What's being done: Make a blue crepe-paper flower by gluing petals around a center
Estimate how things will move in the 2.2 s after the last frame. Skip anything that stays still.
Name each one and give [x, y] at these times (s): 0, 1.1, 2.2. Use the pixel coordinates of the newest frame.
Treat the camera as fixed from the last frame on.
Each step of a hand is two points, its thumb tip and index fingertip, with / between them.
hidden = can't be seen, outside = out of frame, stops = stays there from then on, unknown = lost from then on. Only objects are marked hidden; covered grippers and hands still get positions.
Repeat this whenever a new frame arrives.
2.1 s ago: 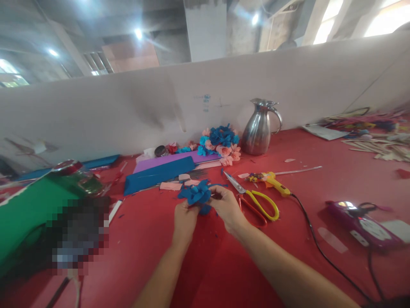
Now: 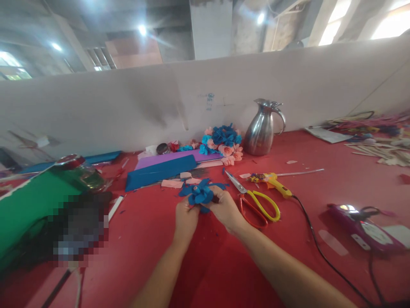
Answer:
blue crepe-paper flower: [199, 193] [191, 190] [190, 193]
left hand: [200, 203]/[204, 205] [202, 195]/[201, 194] [203, 196]/[201, 192]

